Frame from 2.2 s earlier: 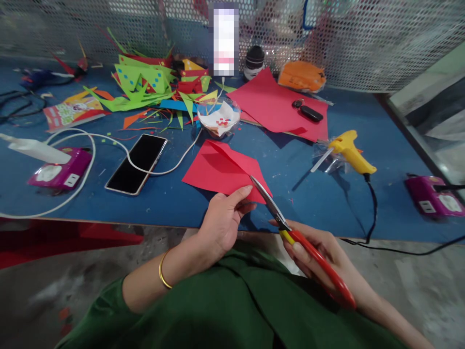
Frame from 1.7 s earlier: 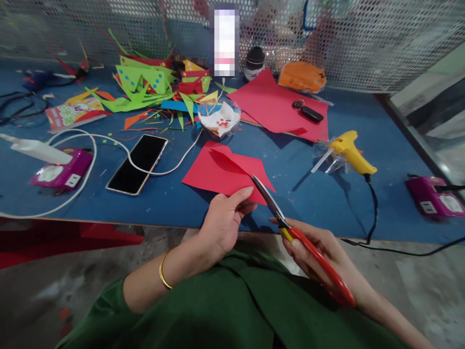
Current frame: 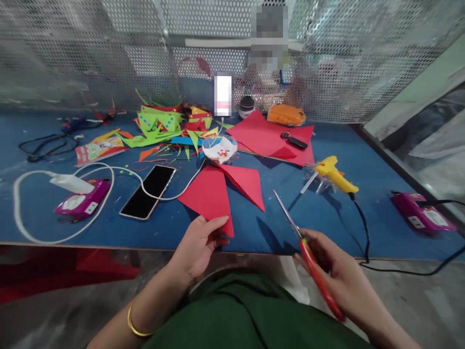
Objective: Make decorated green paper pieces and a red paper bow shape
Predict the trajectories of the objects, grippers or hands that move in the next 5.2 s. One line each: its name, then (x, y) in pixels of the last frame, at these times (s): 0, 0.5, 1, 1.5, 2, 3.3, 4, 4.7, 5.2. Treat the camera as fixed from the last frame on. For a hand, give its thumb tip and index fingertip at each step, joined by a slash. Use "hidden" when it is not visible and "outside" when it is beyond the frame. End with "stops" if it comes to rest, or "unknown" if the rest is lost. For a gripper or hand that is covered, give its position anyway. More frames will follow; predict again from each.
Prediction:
scissors with red and yellow handles: (304, 246) (261, 197) (261, 199) (263, 202) (263, 202) (263, 199) (277, 180) (269, 154) (273, 158)
red paper triangle: (247, 182) (247, 182) (247, 182) (247, 182) (247, 182) (245, 183) (233, 186) (232, 183) (247, 189)
red paper offcut sheet: (209, 197) (160, 235) (277, 93) (298, 101) (277, 122) (262, 133) stops
black car key with ring: (295, 142) (295, 142) (295, 142) (295, 142) (298, 139) (278, 138) stops
left hand: (231, 216)/(225, 220) (174, 252)/(173, 251) (278, 101)/(281, 87) (284, 118)/(283, 112) (254, 138)/(255, 129) (240, 183)/(230, 174) (220, 179)/(216, 182) (214, 179)/(210, 183) (226, 182)/(225, 191)
right hand: (297, 252)/(294, 234) (266, 201)/(267, 193) (276, 200)/(275, 194) (309, 134)/(309, 134) (294, 140)/(300, 140) (278, 217)/(274, 203) (286, 198)/(284, 182) (264, 162)/(256, 163) (265, 189)/(258, 179)

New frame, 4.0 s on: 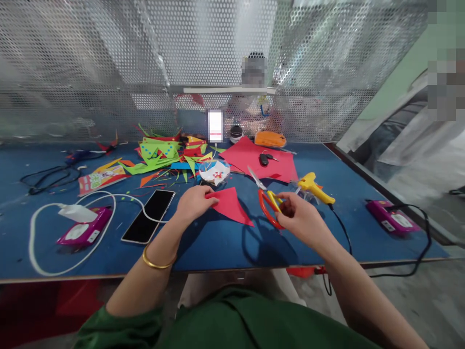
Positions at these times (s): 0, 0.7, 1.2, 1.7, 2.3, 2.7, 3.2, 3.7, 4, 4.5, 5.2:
scissors with red and yellow handles: (267, 197) (258, 174) (262, 177) stops
red paper triangle: (229, 205) (231, 201) (240, 206) (244, 209) (264, 190) (260, 195) (260, 213) (247, 212) (241, 213) (235, 207) (242, 222)
left hand: (218, 200)/(214, 202) (213, 200)/(209, 203) (223, 202)/(222, 210) (224, 201)/(225, 213) (218, 192)/(221, 192) (231, 203)/(228, 194) (256, 236)/(243, 193) (240, 211)/(241, 209) (240, 225)/(238, 215) (238, 220)/(235, 211) (236, 234)/(239, 237)
right hand: (276, 212)/(273, 198) (254, 182)/(248, 183) (256, 206)/(251, 197) (263, 213)/(258, 202) (268, 182)/(283, 195) (266, 183)/(267, 188) (266, 175)/(258, 205) (258, 215)/(257, 213) (260, 210)/(258, 212) (253, 229)/(235, 215) (255, 228)/(239, 222)

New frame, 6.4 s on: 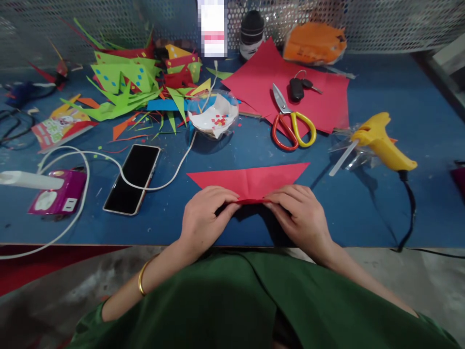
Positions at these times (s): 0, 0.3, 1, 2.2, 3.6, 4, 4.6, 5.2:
red paper triangle: (248, 183) (249, 182) (254, 187) (256, 196) (257, 190) stops
left hand: (240, 202)/(239, 202) (232, 184)/(234, 180) (235, 187)/(231, 183) (235, 225)/(257, 205) (239, 197)/(234, 206) stops
right hand: (267, 201)/(264, 202) (267, 193)/(271, 179) (276, 194)/(269, 189) (272, 210)/(257, 195) (274, 202)/(277, 185) stops

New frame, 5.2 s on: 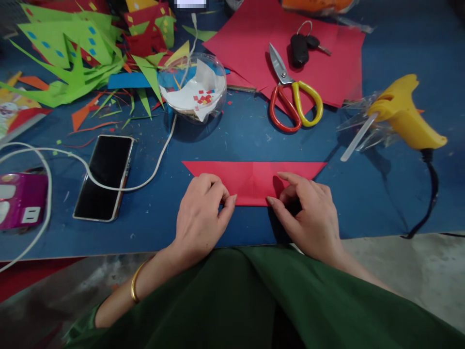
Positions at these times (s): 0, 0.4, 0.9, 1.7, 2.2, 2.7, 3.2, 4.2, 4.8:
scissors with red and yellow handles: (291, 91) (291, 91) (291, 91) (291, 91) (291, 91) (291, 91) (291, 91) (282, 85) (381, 100)
red paper triangle: (253, 181) (252, 182) (253, 183) (255, 184) (255, 186) (254, 188) (250, 185) (210, 133) (171, 92)
left hand: (231, 193)/(226, 205) (231, 194)/(226, 205) (232, 194)/(228, 198) (263, 241)/(265, 206) (257, 238)/(257, 205) (228, 239)/(230, 208) (234, 232)/(242, 232) (210, 153)/(208, 153) (196, 103)/(193, 115)
right hand: (272, 196)/(276, 176) (272, 196)/(276, 177) (271, 197)/(275, 178) (297, 203)/(301, 181) (266, 238)/(264, 208) (284, 232)/(284, 209) (270, 207)/(265, 201) (268, 112)/(276, 100) (346, 96)/(339, 68)

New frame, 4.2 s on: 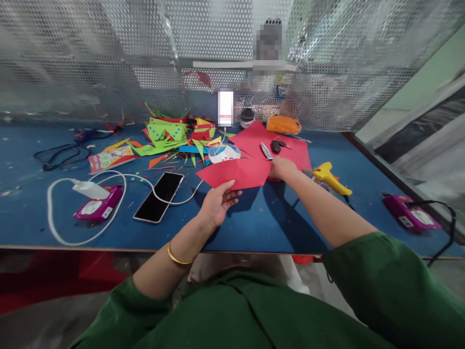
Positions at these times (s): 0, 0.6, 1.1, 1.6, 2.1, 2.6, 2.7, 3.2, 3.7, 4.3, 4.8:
scissors with red and yellow handles: (270, 159) (300, 167) (275, 192) (269, 194) (268, 196) (268, 197) (266, 197) stops
red paper triangle: (237, 174) (229, 158) (230, 138) (236, 158) (238, 159) (233, 153) (232, 153) (234, 158) stops
left hand: (236, 182)/(234, 183) (237, 162)/(233, 165) (232, 143)/(231, 151) (242, 162)/(240, 164) (246, 165)/(243, 167) (240, 161)/(237, 162) (239, 161)/(236, 162) (239, 164)/(237, 165) stops
right hand: (264, 171)/(268, 165) (286, 164)/(286, 156) (274, 198)/(260, 188) (267, 198)/(253, 194) (269, 199)/(255, 194) (264, 203)/(256, 193) (264, 203)/(254, 193) (260, 202)/(252, 193) (255, 201)/(250, 192) stops

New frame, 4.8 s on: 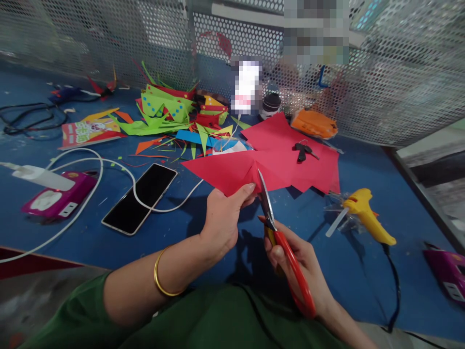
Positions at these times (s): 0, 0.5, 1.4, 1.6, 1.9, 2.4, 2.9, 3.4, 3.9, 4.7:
scissors with red and yellow handles: (278, 237) (276, 237) (274, 234) (280, 232) (290, 230) (286, 229) (291, 239) (288, 241) stops
red paper triangle: (248, 171) (245, 168) (235, 168) (236, 166) (239, 174) (246, 176) (246, 188) (240, 192) stops
left hand: (259, 182)/(253, 181) (258, 183)/(252, 179) (259, 179)/(253, 178) (251, 185)/(252, 194) (228, 177)/(211, 170) (248, 188)/(244, 179) (246, 197)/(246, 188) (244, 199)/(247, 187) (244, 198)/(244, 190) (245, 199)/(249, 191)
right hand: (269, 246)/(259, 221) (267, 243)/(253, 229) (261, 241)/(256, 218) (267, 240)/(267, 213) (281, 239)/(277, 213) (280, 238)/(275, 213) (287, 256)/(267, 229) (280, 251)/(266, 236) stops

